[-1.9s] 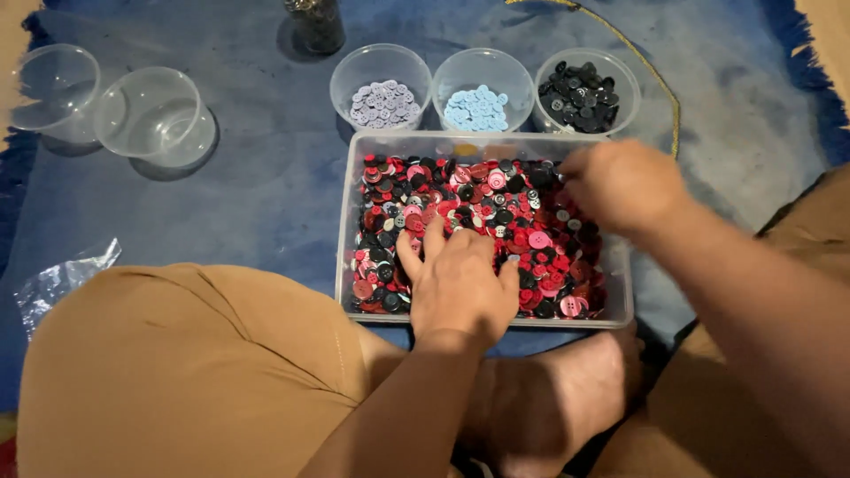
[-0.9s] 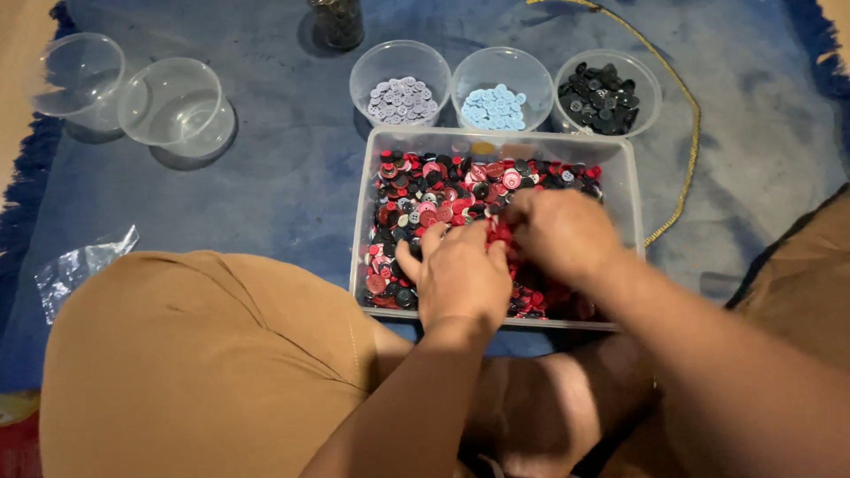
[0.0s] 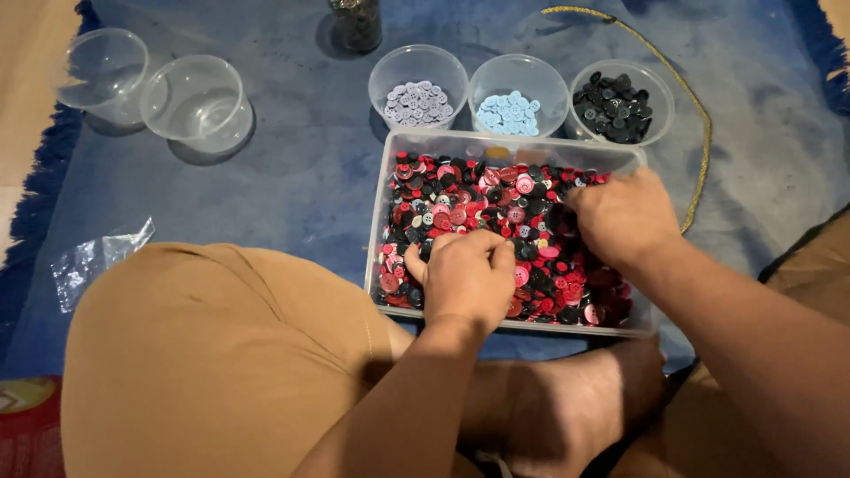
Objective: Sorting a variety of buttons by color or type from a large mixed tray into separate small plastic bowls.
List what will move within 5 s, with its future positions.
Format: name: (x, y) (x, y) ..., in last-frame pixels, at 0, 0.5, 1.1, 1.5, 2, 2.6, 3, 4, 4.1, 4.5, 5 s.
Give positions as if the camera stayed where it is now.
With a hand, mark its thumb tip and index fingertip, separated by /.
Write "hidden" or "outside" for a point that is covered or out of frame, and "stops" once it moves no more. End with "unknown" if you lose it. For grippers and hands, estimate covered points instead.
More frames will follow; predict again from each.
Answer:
left hand: (511, 248)/(511, 253) (515, 254)/(517, 246) (516, 252)/(513, 245) (524, 258)/(521, 254) (508, 263)/(509, 260) (496, 261)/(501, 254) (496, 256)/(510, 253) (506, 257)/(508, 262) (504, 256)/(506, 261) (495, 243)/(497, 234) (498, 246)/(504, 242)
right hand: (591, 207)/(584, 217) (548, 241)/(525, 230) (543, 250)/(524, 223) (536, 259)/(520, 194) (580, 195)/(567, 177) (576, 195)/(572, 202) (535, 226)/(532, 216) (538, 211)/(569, 182) (523, 224)/(560, 192) (512, 260)/(503, 238) (581, 200)/(567, 197)

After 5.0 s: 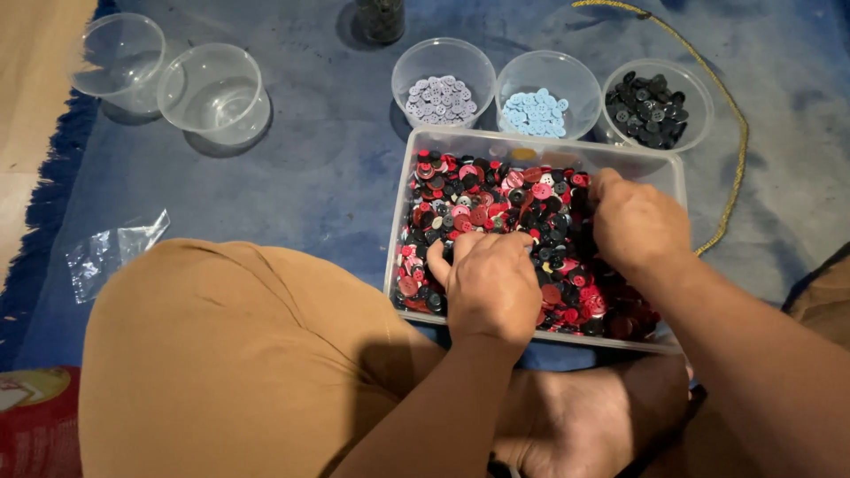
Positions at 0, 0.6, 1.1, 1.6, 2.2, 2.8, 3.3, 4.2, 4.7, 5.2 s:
small lavender button: hidden hidden (532, 241) (541, 232) (541, 221) (534, 248) (531, 245) hidden hidden hidden
left hand: (525, 249)/(530, 245) (528, 254)/(532, 246) (528, 242)/(526, 243) (521, 238)/(517, 236) (518, 241)/(519, 238) (529, 252)/(531, 242) (523, 254)/(526, 252) (467, 145)/(471, 163) (465, 119)/(478, 117) (493, 179)/(493, 191)
right hand: (613, 203)/(597, 198) (592, 210)/(593, 196) (542, 242)/(543, 228) (551, 238)/(549, 235) (554, 224)/(550, 214) (544, 257)/(534, 254) (544, 252)/(530, 245) (581, 212)/(581, 207) (583, 200)/(584, 207) (571, 221)/(563, 207)

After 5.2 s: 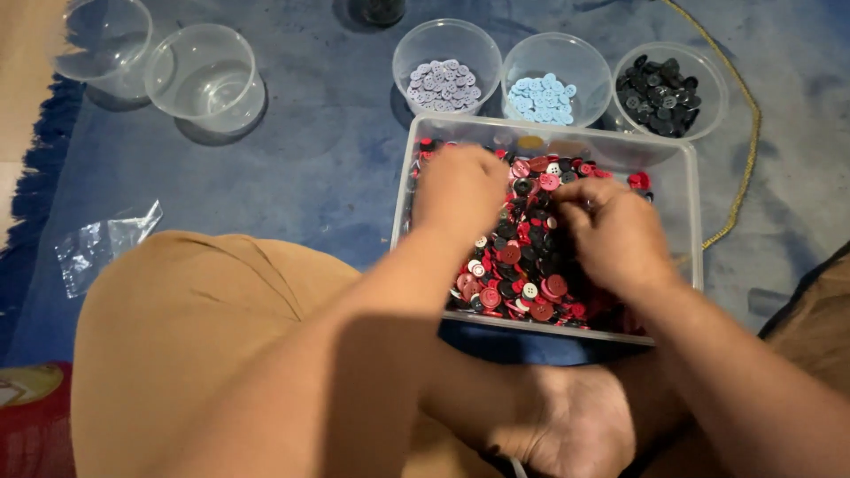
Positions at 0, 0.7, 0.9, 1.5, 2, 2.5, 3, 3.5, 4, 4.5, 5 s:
left hand: (491, 170)/(491, 183) (522, 246)/(510, 238) (536, 272)/(527, 261) (540, 276)/(515, 273) (542, 277)/(525, 267) (510, 253)/(498, 226) (517, 243)/(503, 263) (505, 245)/(499, 265) (508, 250)/(504, 269) (516, 251)/(506, 266) (517, 249)/(509, 262)
right hand: (571, 213)/(562, 199) (561, 238)/(564, 239) (553, 213)/(546, 176) (565, 203)/(560, 195) (536, 201)/(533, 187) (525, 235)/(538, 239) (558, 206)/(545, 177) (574, 223)/(568, 221) (541, 186)/(552, 178) (561, 174)/(573, 179) (532, 241)/(529, 245)

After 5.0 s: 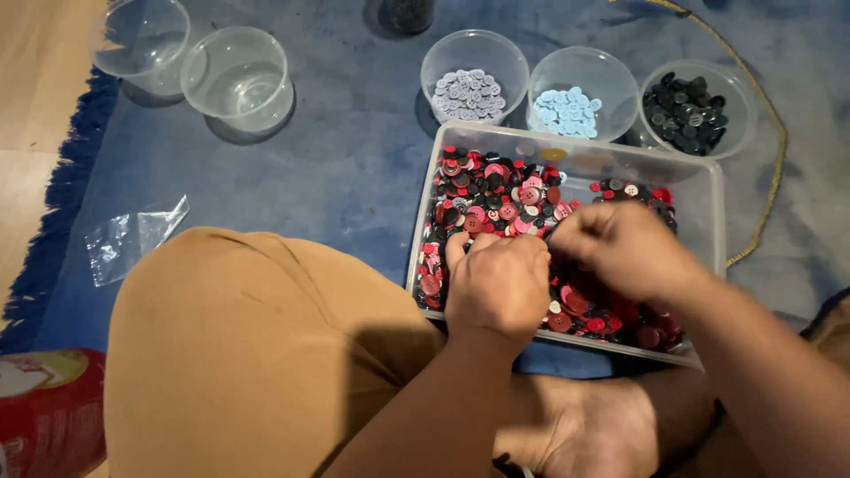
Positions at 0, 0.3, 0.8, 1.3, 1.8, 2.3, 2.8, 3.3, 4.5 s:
left hand: (546, 253)/(536, 266) (539, 255)/(537, 258) (537, 253)/(531, 262) (536, 248)/(532, 261) (539, 252)/(538, 262) (532, 253)/(533, 251) (466, 67)/(464, 81) (507, 127)/(507, 118) (541, 277)/(531, 276)
right hand: (561, 245)/(557, 250) (560, 257)/(552, 270) (561, 240)/(556, 228) (575, 226)/(574, 216) (557, 243)/(554, 246) (549, 249)/(543, 252) (540, 230)/(524, 196) (582, 195)/(560, 162) (582, 195)/(581, 184)

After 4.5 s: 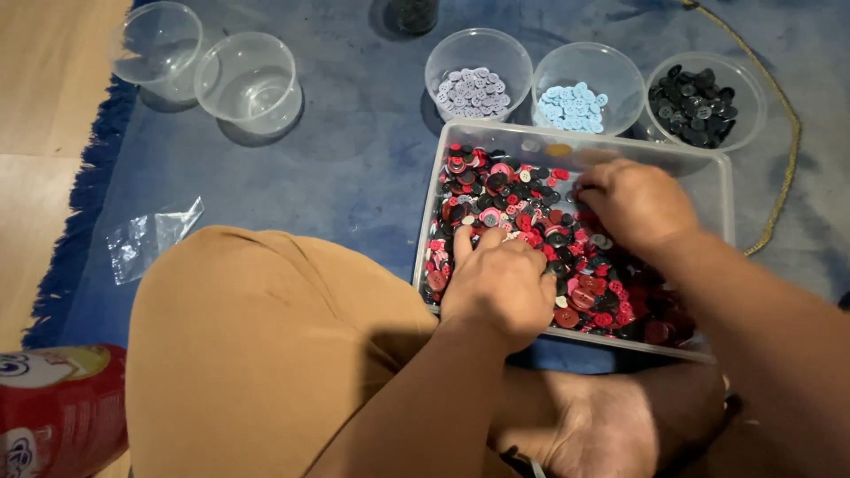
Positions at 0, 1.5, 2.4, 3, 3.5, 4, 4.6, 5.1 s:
small light blue button: hidden (549, 263) (550, 256) (629, 107) hidden hidden hidden hidden
left hand: (545, 277)/(536, 276) (544, 269)/(537, 278) (543, 258)/(529, 276) (534, 272)/(531, 284) (533, 272)/(531, 280) (540, 293)/(544, 285) (542, 273)/(541, 278) (546, 274)/(547, 284)
right hand: (586, 195)/(586, 184) (583, 230)/(579, 228) (568, 253)/(558, 249) (643, 121)/(630, 104) (611, 243)/(598, 239) (585, 318)/(563, 298) (600, 294)/(594, 275) (642, 245)/(624, 232)

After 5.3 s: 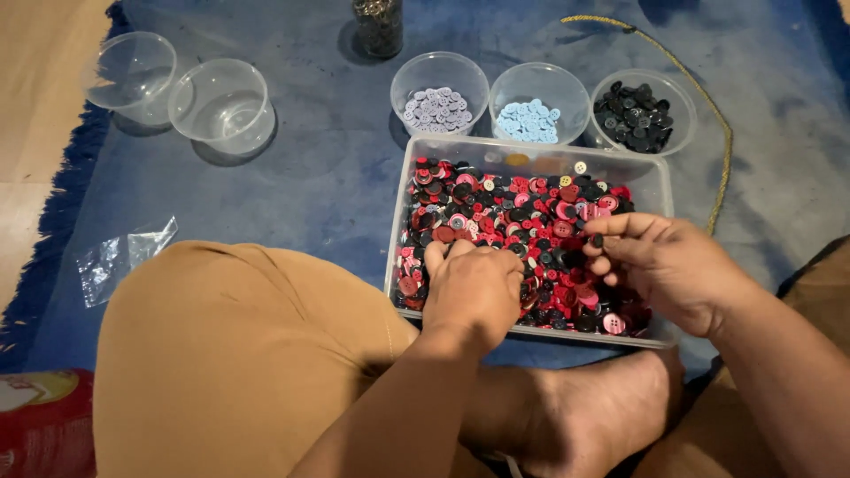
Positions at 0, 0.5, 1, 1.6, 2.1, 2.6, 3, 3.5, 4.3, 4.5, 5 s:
small black button: (596, 240) (606, 226) hidden hidden hidden hidden hidden hidden hidden hidden hidden
small dark gray button: hidden hidden hidden hidden hidden hidden hidden hidden hidden (537, 260) (576, 242)
left hand: (511, 274)/(515, 286) (510, 273)/(516, 283) (506, 276)/(519, 265) (509, 275)/(520, 276) (511, 276)/(519, 277) (516, 278)/(524, 278) (524, 274)/(524, 272) (518, 266)/(519, 261) (516, 272)/(526, 272) (514, 266)/(515, 281) (446, 124)/(462, 131)
right hand: (608, 243)/(590, 231) (620, 227)/(615, 223) (613, 210)/(602, 205) (591, 255)/(597, 256) (651, 143)/(644, 136) (580, 266)/(568, 262) (553, 276)/(533, 259) (558, 259)/(542, 241) (539, 273)/(536, 268) (549, 273)/(540, 261) (578, 247)/(575, 232)

